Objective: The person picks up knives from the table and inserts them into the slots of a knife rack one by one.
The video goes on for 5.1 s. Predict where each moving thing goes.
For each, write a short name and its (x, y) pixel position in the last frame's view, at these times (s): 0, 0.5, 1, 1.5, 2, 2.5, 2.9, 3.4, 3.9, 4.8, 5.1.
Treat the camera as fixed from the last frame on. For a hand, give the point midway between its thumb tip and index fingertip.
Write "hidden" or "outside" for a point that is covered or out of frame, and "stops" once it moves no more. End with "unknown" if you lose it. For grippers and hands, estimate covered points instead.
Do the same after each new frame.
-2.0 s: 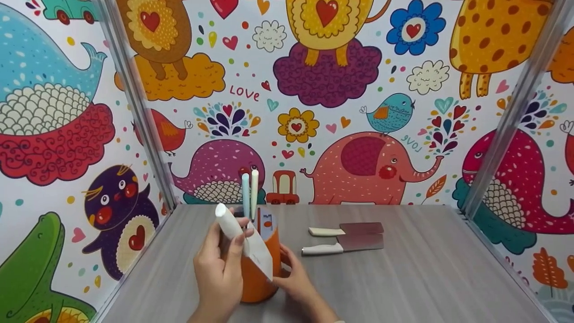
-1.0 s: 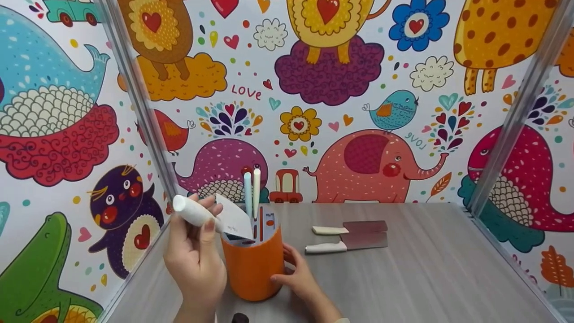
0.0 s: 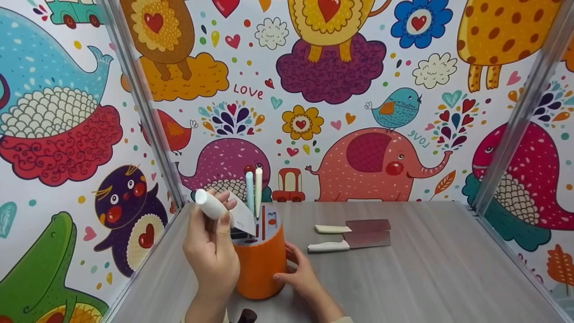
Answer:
white knife with white blade: (229, 214) (234, 206) (242, 201) (251, 196) (261, 196) (261, 198) (261, 197) (262, 204) stops
left hand: (222, 205) (226, 201) (240, 195) (253, 192) (264, 191) (263, 197) (255, 202) (239, 239) (240, 243) stops
right hand: (277, 259) (277, 260) (277, 259) (277, 259) (278, 258) (278, 260) (277, 260) (277, 260) (278, 260) (313, 251) (329, 247)

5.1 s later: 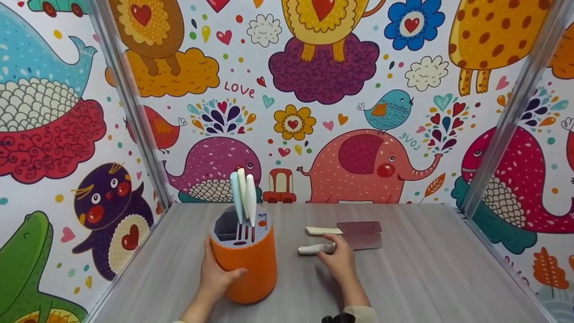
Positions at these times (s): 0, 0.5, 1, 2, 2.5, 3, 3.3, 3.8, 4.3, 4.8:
white-handled steel knife: (342, 245) (341, 245) (336, 255) (330, 242) (326, 242) (306, 252) (300, 256) (279, 262) (260, 274) (257, 275)
left hand: (231, 247) (231, 247) (231, 246) (230, 245) (230, 246) (230, 245) (231, 246) (218, 238) (257, 252) (261, 256)
right hand: (319, 249) (323, 256) (318, 263) (323, 242) (327, 236) (304, 242) (297, 246) (275, 255) (254, 267) (251, 267)

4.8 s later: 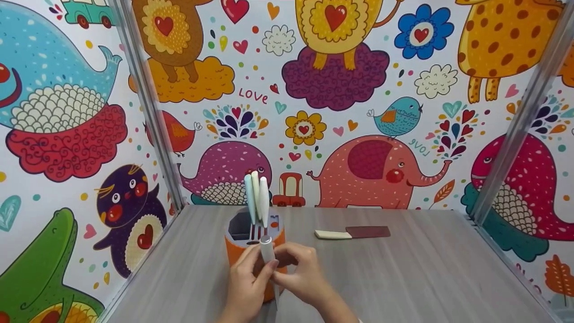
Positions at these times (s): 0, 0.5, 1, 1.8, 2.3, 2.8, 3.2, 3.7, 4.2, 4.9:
white-handled steel knife: (273, 272) (265, 268) (260, 268) (250, 247) (248, 218) (244, 208) (245, 199) (249, 199) (255, 202) (258, 213)
left hand: (275, 255) (266, 251) (259, 250) (243, 229) (241, 199) (238, 186) (242, 178) (250, 179) (257, 187) (263, 206)
right hand: (266, 265) (294, 243) (283, 249) (277, 254) stops

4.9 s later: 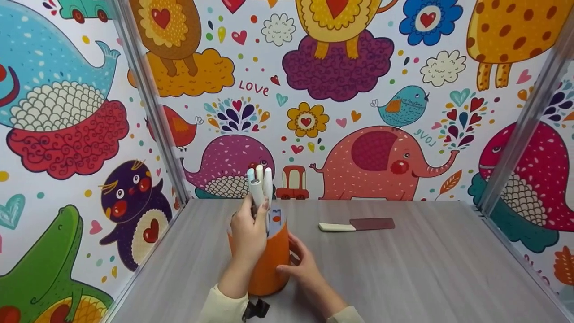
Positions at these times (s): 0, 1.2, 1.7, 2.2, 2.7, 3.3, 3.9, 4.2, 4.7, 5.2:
cream-handled cleaver: (356, 225) (356, 225) (356, 225) (356, 225) (356, 225) (355, 224) (353, 230) (353, 237) (358, 244) (342, 231)
left hand: (265, 201) (248, 220) (246, 239) stops
right hand: (281, 248) (281, 247) (282, 250) (286, 252) (325, 240) (339, 238) (341, 242) (339, 247) (338, 242) (339, 223)

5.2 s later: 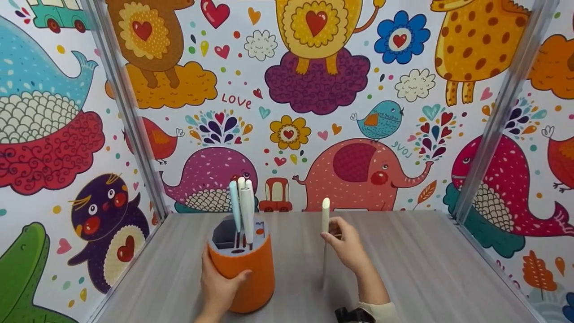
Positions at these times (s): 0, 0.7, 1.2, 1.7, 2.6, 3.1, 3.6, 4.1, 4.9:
cream-handled cleaver: (325, 241) (298, 250) (263, 269) (253, 274) (246, 270) (237, 268) (220, 258) (209, 241) (217, 226)
left hand: (228, 255) (214, 246) (233, 250) (257, 259) (248, 256) (238, 253) (212, 246) (199, 233) (214, 220)
right hand: (322, 234) (294, 243) (258, 263) (247, 268) (265, 250) (262, 256) stops

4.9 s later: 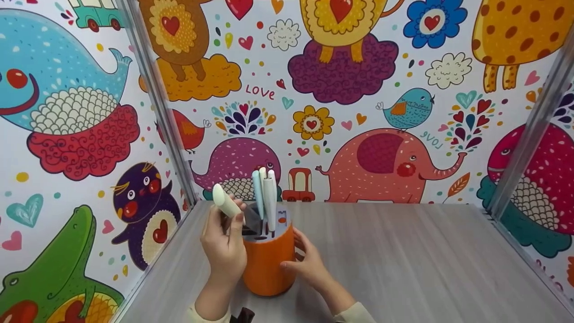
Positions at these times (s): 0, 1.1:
left hand: (237, 208) (253, 209)

